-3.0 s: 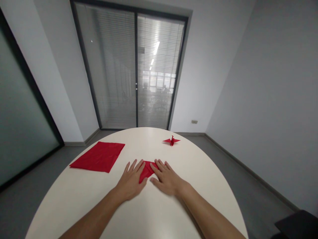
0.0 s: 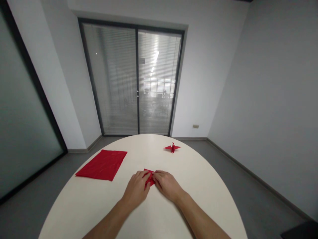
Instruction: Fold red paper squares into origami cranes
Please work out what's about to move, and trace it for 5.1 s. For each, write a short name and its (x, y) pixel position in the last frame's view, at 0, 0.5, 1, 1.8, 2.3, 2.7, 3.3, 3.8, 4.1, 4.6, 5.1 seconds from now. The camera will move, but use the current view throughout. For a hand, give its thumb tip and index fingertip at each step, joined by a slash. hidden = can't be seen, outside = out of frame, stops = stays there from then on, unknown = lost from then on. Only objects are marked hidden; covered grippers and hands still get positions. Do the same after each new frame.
partly folded red paper: (150, 178) (149, 178) (150, 180) (147, 179) (148, 177) (152, 178) (154, 178) (154, 179) (157, 177) (155, 176) (154, 179)
left hand: (148, 181)/(152, 175) (146, 179)/(152, 175) (142, 174)/(147, 171) (141, 169)/(143, 167) (145, 172)/(143, 163) (149, 171)/(146, 164) (147, 169)/(147, 170) (145, 169)/(144, 169) (151, 182)/(155, 172) (149, 185)/(153, 175) (149, 182)/(152, 173)
right hand: (154, 179)/(151, 180) (153, 182)/(148, 179) (156, 177)/(156, 164) (150, 189)/(146, 170) (154, 174)/(152, 164) (157, 169)/(156, 165) (159, 167)/(158, 167) (158, 169)/(160, 161) (161, 171)/(161, 163) (152, 185)/(152, 171) (154, 190)/(150, 173)

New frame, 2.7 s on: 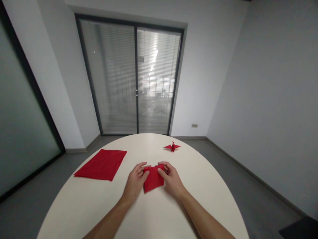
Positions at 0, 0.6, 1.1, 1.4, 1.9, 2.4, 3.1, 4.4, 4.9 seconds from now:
left hand: (150, 171)/(147, 164) (149, 169)/(148, 170) (146, 169)/(144, 169) (152, 182)/(156, 172) (150, 185)/(154, 175) (150, 182)/(153, 172) (148, 182)/(152, 172) (148, 181)/(152, 172) (146, 179)/(151, 169)
right hand: (158, 169)/(157, 165) (161, 167)/(159, 167) (159, 168)/(161, 161) (162, 170)/(162, 163) (153, 185)/(153, 171) (155, 190)/(151, 173) (152, 191)/(152, 172) (157, 183)/(157, 170) (157, 188)/(157, 170)

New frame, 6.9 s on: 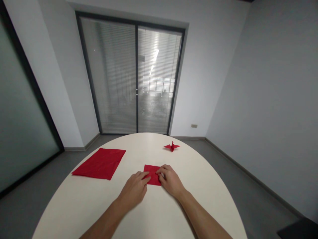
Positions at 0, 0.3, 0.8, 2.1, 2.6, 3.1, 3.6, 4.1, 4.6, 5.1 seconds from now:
left hand: (144, 184)/(152, 179) (148, 185)/(154, 183) (147, 185)/(156, 177) (150, 185)/(153, 176) (149, 185)/(153, 176) (150, 186)/(152, 176) (149, 179)/(151, 179) (146, 177)/(150, 172) (146, 177)/(152, 173) (145, 182)/(154, 174)
right hand: (161, 175)/(156, 175) (156, 176)/(152, 178) (155, 187)/(153, 175) (155, 191)/(154, 191) (159, 183)/(155, 183) (159, 181)/(156, 180) (158, 179)/(157, 181) (160, 176)/(158, 177) (161, 176)/(156, 176) (152, 185)/(150, 172)

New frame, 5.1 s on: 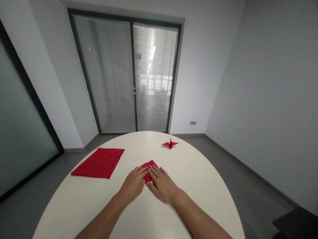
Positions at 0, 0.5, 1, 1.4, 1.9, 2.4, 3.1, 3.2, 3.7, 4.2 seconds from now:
left hand: (142, 179)/(151, 171) (145, 181)/(150, 170) (145, 182)/(148, 172) (145, 182)/(146, 172) (145, 182)/(146, 171) (145, 183)/(150, 174) stops
right hand: (148, 182)/(147, 169) (148, 187)/(147, 169) (148, 189)/(149, 174) (151, 189)/(150, 179) (152, 190)/(149, 179) (151, 190)/(147, 181) (153, 185)/(146, 175) (152, 187)/(146, 175) (153, 182)/(145, 174) (154, 180)/(147, 168)

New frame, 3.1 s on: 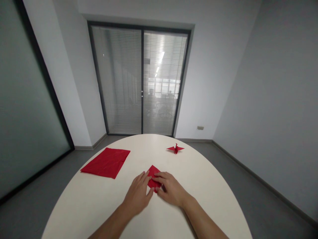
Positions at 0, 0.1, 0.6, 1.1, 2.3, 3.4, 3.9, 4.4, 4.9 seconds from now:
partly folded red paper: (155, 178) (154, 178) (154, 179) (154, 178) (153, 181) (155, 182) (156, 183) (157, 185) (157, 186)
left hand: (151, 188)/(152, 178) (151, 188)/(152, 177) (151, 187)/(152, 177) (153, 188)/(153, 177) (147, 184)/(151, 169) (147, 178)/(151, 177) (148, 179)/(150, 177) (146, 177)/(147, 178) (151, 175)/(151, 177)
right hand: (158, 190)/(151, 179) (158, 192)/(151, 179) (158, 187)/(151, 179) (159, 185)/(153, 172) (159, 181)/(156, 169) (163, 179)/(160, 179) (164, 173)/(163, 175) (161, 175)/(161, 175) (160, 175)/(159, 176)

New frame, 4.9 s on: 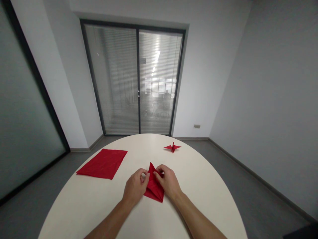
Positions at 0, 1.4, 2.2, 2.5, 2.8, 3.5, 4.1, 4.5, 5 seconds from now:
left hand: (148, 173)/(148, 176) (143, 174)/(144, 177) (141, 175)/(142, 175) (143, 174)/(146, 175) (153, 186)/(158, 186) (143, 174)/(145, 175) stops
right hand: (156, 173)/(156, 174) (160, 188)/(159, 188) (163, 183)/(160, 174) (164, 184)/(159, 172) (164, 184)/(158, 173) (161, 180)/(157, 175) (162, 176)/(160, 177) (156, 177)/(154, 175) (158, 177)/(154, 173)

